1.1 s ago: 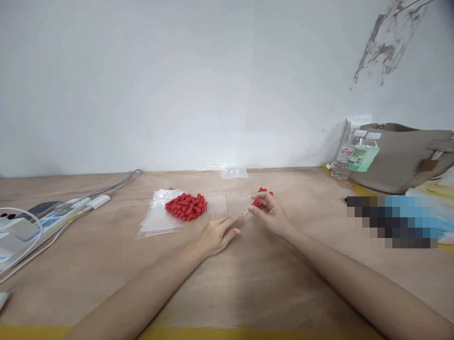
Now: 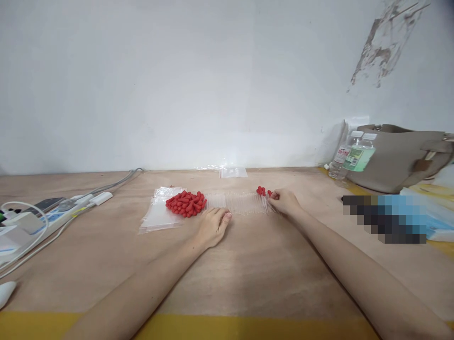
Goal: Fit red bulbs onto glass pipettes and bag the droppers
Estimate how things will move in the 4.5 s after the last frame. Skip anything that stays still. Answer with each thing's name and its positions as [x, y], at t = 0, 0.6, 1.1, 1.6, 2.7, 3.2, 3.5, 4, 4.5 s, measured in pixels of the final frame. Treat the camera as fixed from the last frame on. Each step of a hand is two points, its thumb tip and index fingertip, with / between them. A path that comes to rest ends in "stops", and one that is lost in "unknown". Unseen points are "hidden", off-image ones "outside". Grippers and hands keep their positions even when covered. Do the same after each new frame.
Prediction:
red rubber bulb: hidden hidden hidden hidden [205, 200] [216, 200] [229, 220] [229, 222] [230, 228]
clear glass pipette: hidden hidden hidden hidden [247, 210] [246, 212] [243, 217] [241, 223] [241, 228]
left hand: [230, 214]/[231, 215] [229, 214]/[231, 218] [229, 214]/[228, 223] [230, 214]/[228, 223] [209, 201]/[204, 201] [216, 201]/[217, 203] [229, 222]/[233, 218] [231, 223]/[234, 224] [234, 230]/[235, 231]

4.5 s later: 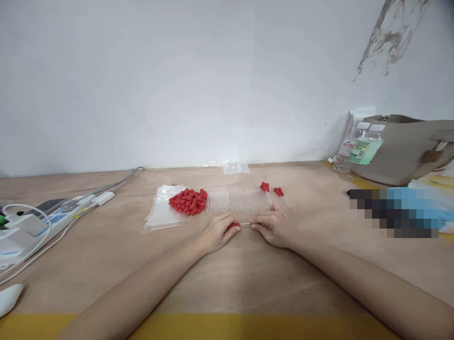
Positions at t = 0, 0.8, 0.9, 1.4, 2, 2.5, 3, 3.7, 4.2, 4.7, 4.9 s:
glass dropper with red bulb: [265, 194] [265, 194] [265, 194] [265, 194] [265, 194] [267, 193] [280, 195] [279, 196] hidden hidden hidden
glass dropper with red bulb: [270, 194] [270, 194] [270, 194] [270, 194] [270, 194] [270, 191] [285, 191] [284, 195] hidden hidden hidden
red rubber bulb: [235, 226] [235, 227] [235, 227] [286, 182] [277, 190] hidden hidden hidden hidden hidden hidden
clear glass pipette: [246, 225] [244, 226] [244, 227] [293, 190] hidden hidden hidden hidden hidden hidden hidden
left hand: [239, 227]/[240, 228] [238, 230]/[240, 230] [238, 229]/[240, 229] [235, 226]/[233, 206] [234, 226]/[235, 209] [235, 227]/[235, 208] [235, 227]/[236, 208] [234, 227]/[237, 211] [226, 215]/[225, 213] [217, 208]/[213, 202] [204, 191]/[200, 189]
right hand: [254, 225]/[252, 228] [247, 226]/[250, 235] [247, 226]/[249, 234] [285, 190]/[289, 194] [266, 195]/[276, 192] [271, 197]/[270, 187] [278, 192]/[289, 184] [287, 193]/[286, 189] [275, 193]/[279, 199] [272, 192]/[274, 194] [268, 203]/[265, 201]

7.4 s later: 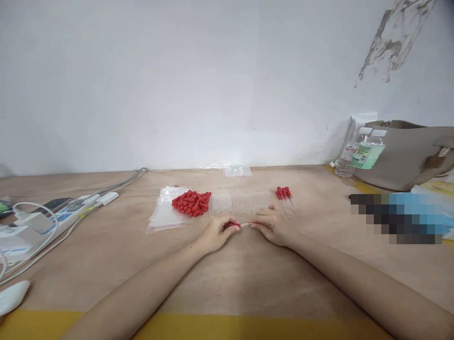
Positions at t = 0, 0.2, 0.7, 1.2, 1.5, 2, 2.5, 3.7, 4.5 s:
red rubber bulb: [233, 225] [234, 227] [233, 228] [232, 227] [265, 177] [274, 192] stops
clear glass pipette: [247, 224] [247, 226] [244, 228] [243, 228] [274, 186] hidden hidden [281, 204] [281, 204]
red rubber bulb: hidden hidden hidden hidden hidden hidden hidden [211, 194] [232, 215]
left hand: [239, 227]/[240, 228] [239, 228]/[240, 229] [239, 230]/[239, 231] [238, 230]/[239, 226] [232, 224]/[234, 212] [232, 226]/[236, 220] [232, 227]/[235, 221] [217, 192]/[209, 193] [239, 219]/[235, 214]
right hand: [254, 224]/[249, 226] [253, 225]/[249, 227] [247, 227]/[251, 237] [248, 228]/[248, 237] [272, 192]/[274, 197] [272, 193]/[281, 202] [272, 200]/[273, 200] [255, 218]/[249, 217] [256, 218]/[250, 218]

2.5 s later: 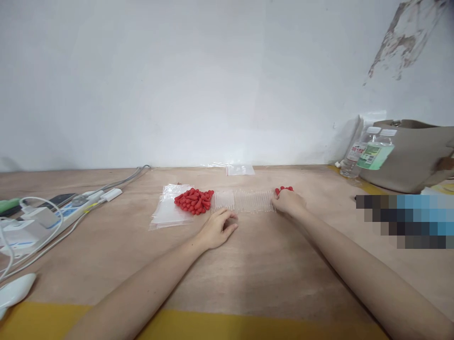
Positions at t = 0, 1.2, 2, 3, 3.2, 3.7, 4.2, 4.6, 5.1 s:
red rubber bulb: hidden [214, 192] [235, 213] [238, 223] [236, 220] [237, 224] [236, 229] [236, 226] [280, 182]
clear glass pipette: hidden [250, 212] [250, 214] [252, 223] [251, 220] [250, 223] [248, 229] [248, 227] [288, 189]
left hand: [235, 225]/[238, 220] [220, 190]/[212, 191] [243, 217]/[239, 213] [247, 226]/[247, 225] [245, 225]/[246, 214] [244, 228]/[246, 210] [244, 233]/[249, 212] [244, 231]/[245, 208] [240, 228]/[244, 223]
right hand: [275, 199]/[277, 200] [259, 217]/[252, 215] [260, 217]/[253, 217] [259, 225]/[256, 228] [259, 222]/[255, 224] [258, 224]/[256, 226] [254, 228]/[256, 234] [255, 227]/[257, 234] [286, 191]/[287, 195]

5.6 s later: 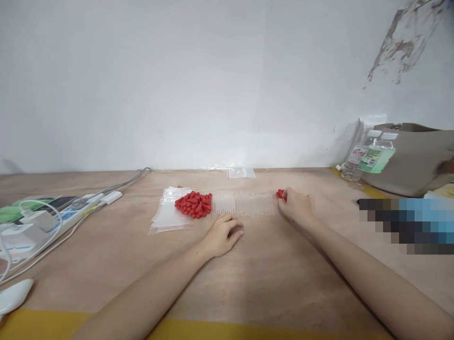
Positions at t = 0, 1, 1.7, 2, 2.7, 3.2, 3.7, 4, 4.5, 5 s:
red rubber bulb: hidden [202, 198] [236, 213] [240, 226] [241, 218] [240, 217] [241, 228] [240, 230] stops
clear glass pipette: hidden [261, 201] [257, 205] [256, 213] [253, 218] [251, 219] [253, 228] [254, 230] [253, 231] [250, 232]
left hand: [242, 232]/[246, 227] [206, 199]/[204, 201] [229, 214]/[230, 212] [241, 231]/[239, 222] [240, 220]/[240, 221] [242, 220]/[243, 220] [244, 229]/[246, 232] [246, 231]/[246, 232] [246, 234]/[246, 235] [246, 235]/[245, 235]
right hand: [282, 199]/[285, 199] [268, 205]/[269, 208] [265, 211]/[261, 211] [265, 217]/[259, 215] [261, 221]/[259, 221] [259, 226]/[258, 227] [261, 230]/[256, 231] [261, 230]/[257, 232] [260, 231]/[262, 237] [254, 232]/[258, 241]

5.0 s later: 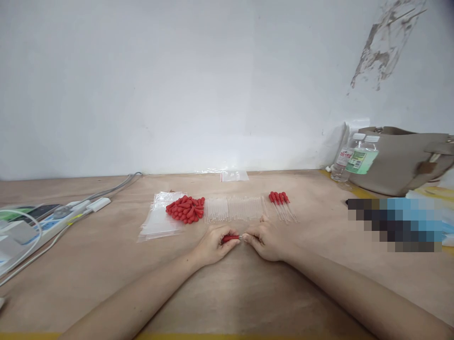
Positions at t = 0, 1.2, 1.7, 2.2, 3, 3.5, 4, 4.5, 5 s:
red rubber bulb: [231, 238] [282, 194] stops
clear glass pipette: [243, 237] [288, 204] [289, 205] stops
red rubber bulb: hidden hidden hidden hidden [203, 198] [230, 223] [232, 223] [232, 234] [232, 238]
clear glass pipette: hidden hidden hidden [265, 213] [259, 212] [247, 222] [246, 225] [247, 234] [246, 236]
left hand: [238, 240]/[238, 240] [234, 235]/[236, 224] [234, 235]/[237, 232] [205, 211]/[204, 212] [208, 202]/[211, 204] [233, 224]/[230, 221] [236, 227]/[238, 225] [239, 236]/[241, 238] [241, 241]/[240, 242]
right hand: [246, 236]/[250, 246] [281, 203]/[285, 206] [268, 208]/[266, 206] [266, 213]/[264, 210] [267, 217]/[265, 219] [258, 228]/[256, 228] [255, 232]/[253, 234] [256, 235]/[253, 239] [253, 236]/[252, 242]

